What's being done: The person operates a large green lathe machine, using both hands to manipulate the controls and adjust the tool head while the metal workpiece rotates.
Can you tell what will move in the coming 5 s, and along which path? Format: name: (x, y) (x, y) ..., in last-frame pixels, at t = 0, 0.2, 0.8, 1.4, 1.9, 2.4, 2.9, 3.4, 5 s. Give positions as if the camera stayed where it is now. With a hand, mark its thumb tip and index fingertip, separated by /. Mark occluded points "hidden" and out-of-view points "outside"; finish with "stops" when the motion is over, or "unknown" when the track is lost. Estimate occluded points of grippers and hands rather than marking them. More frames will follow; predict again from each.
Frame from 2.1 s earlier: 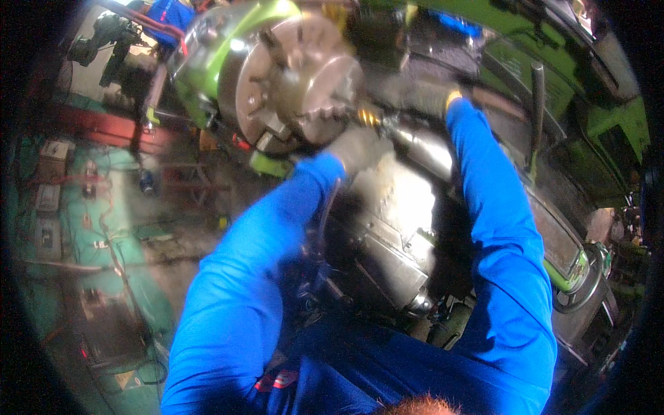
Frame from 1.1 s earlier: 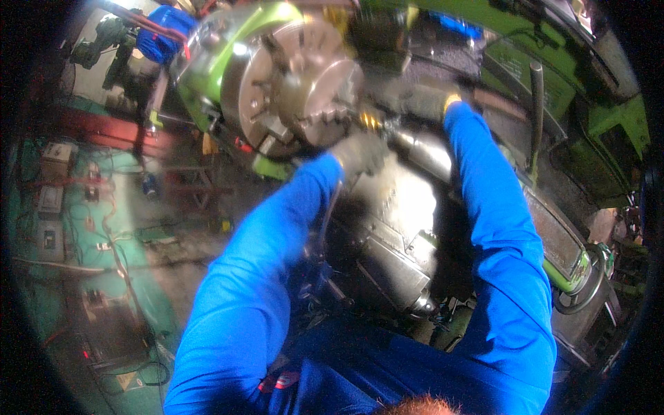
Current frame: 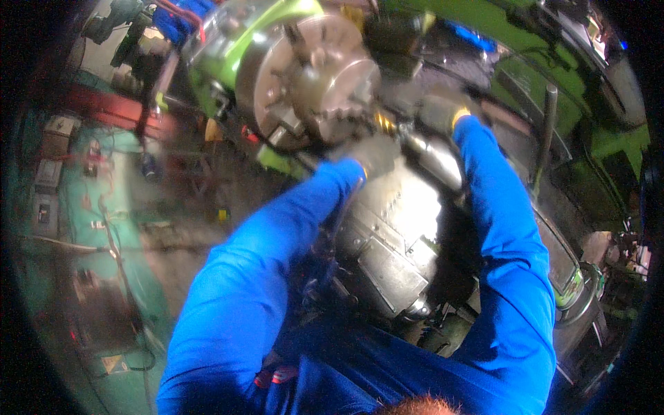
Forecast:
left hand: (386, 167)/(383, 161) (386, 162)/(389, 155) (316, 186)/(316, 164) (352, 195)/(349, 176) (343, 190)/(338, 185) (341, 192)/(335, 183) (339, 201)/(334, 186) (343, 199)/(339, 187) (320, 196)/(315, 196)
right hand: (418, 113)/(418, 113) (413, 113)/(414, 114) (413, 100)/(416, 98) (406, 147)/(413, 141) (387, 151)/(386, 147) (380, 154)/(385, 149) (383, 152)/(386, 149) (395, 150)/(400, 149) (583, 293)/(591, 282)

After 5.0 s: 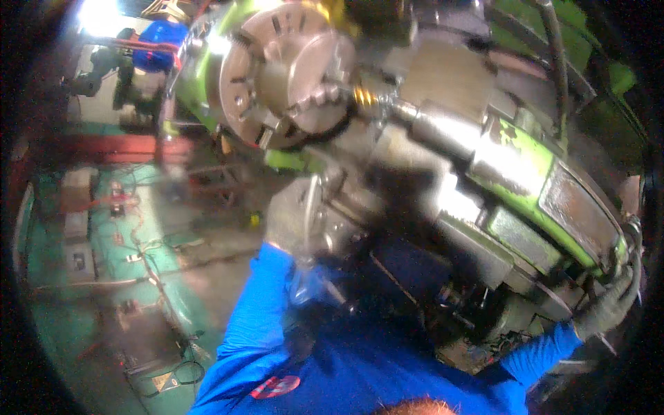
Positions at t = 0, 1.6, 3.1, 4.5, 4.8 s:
left hand: (318, 189)/(315, 188) (325, 185)/(327, 181) (336, 181)/(333, 168) (332, 182)/(328, 181) (330, 186)/(324, 185)
right hand: (628, 271)/(637, 255) (626, 233)/(632, 221) (429, 257)/(444, 236) (405, 98)/(409, 82) (412, 91)/(411, 80)

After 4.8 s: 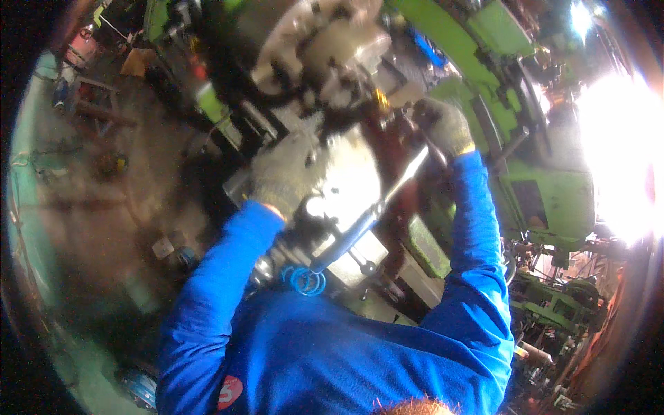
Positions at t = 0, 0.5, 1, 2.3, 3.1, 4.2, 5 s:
metal tap wrench with gold tap: (399, 114) (395, 120) (394, 121) (396, 113) (391, 109) (386, 113) (375, 112)
right hand: (418, 119)/(418, 111) (419, 135)/(427, 120) (421, 133)/(426, 123) (412, 126)/(413, 108) (410, 121)/(407, 110) (379, 144)/(374, 138) (357, 138)/(361, 134)

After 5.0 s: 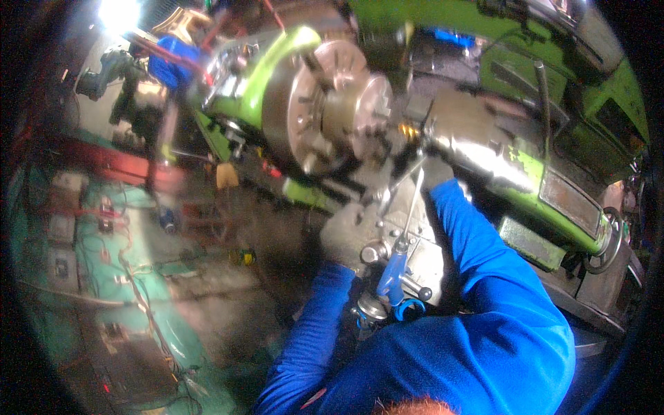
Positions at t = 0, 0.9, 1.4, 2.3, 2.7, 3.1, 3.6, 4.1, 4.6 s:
metal tap wrench with gold tap: (425, 136) (425, 136) (431, 134) (440, 138) (444, 136) (442, 138) (434, 137) (437, 137) (445, 133)
right hand: (419, 169)/(423, 163) (418, 172)/(420, 161) (425, 164)/(430, 158) (431, 162)/(433, 160) (431, 152)/(432, 150) (424, 160)/(424, 157) (417, 160)/(416, 153) (421, 159)/(421, 147) (438, 148)/(433, 145)

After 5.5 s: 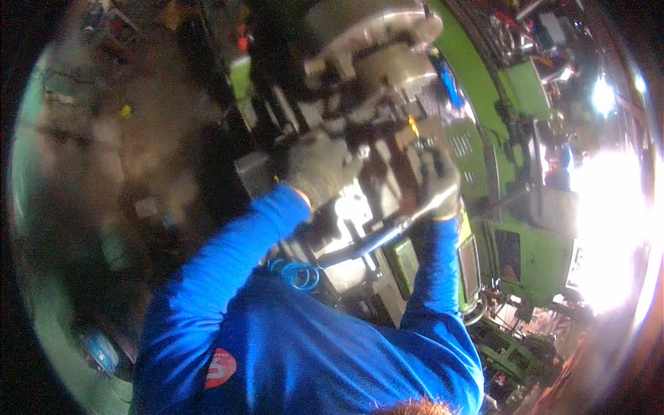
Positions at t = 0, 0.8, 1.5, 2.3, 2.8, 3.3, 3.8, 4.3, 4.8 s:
metal tap wrench with gold tap: (421, 144) (424, 141) (422, 141) (426, 143) (428, 144) (406, 133) (417, 140) (420, 144) (422, 145)
right hand: (417, 160)/(422, 150) (429, 157)/(438, 143) (428, 146)/(434, 140) (461, 144)/(450, 143) (409, 166)/(402, 158) (373, 164)/(370, 156) (392, 172)/(391, 163) (405, 171)/(398, 163) (402, 168)/(399, 160)

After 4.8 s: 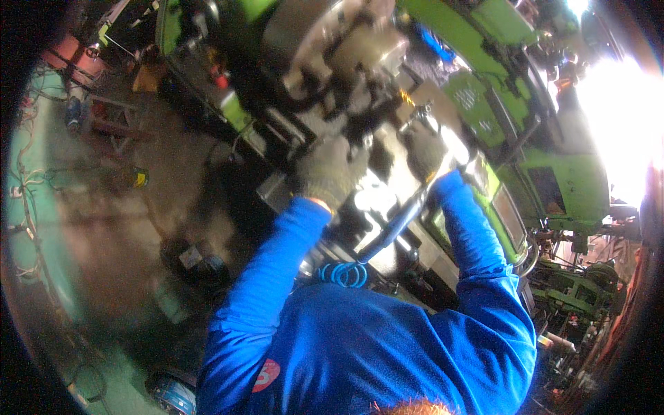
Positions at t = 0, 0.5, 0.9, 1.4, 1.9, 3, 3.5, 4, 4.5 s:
right hand: (407, 141)/(402, 134) (406, 150)/(401, 141) (407, 152)/(400, 141) (410, 141)/(405, 136) (402, 141)/(397, 139) (401, 135)/(402, 129) (403, 146)/(399, 141) (411, 137)/(408, 121) (429, 96)/(421, 91)

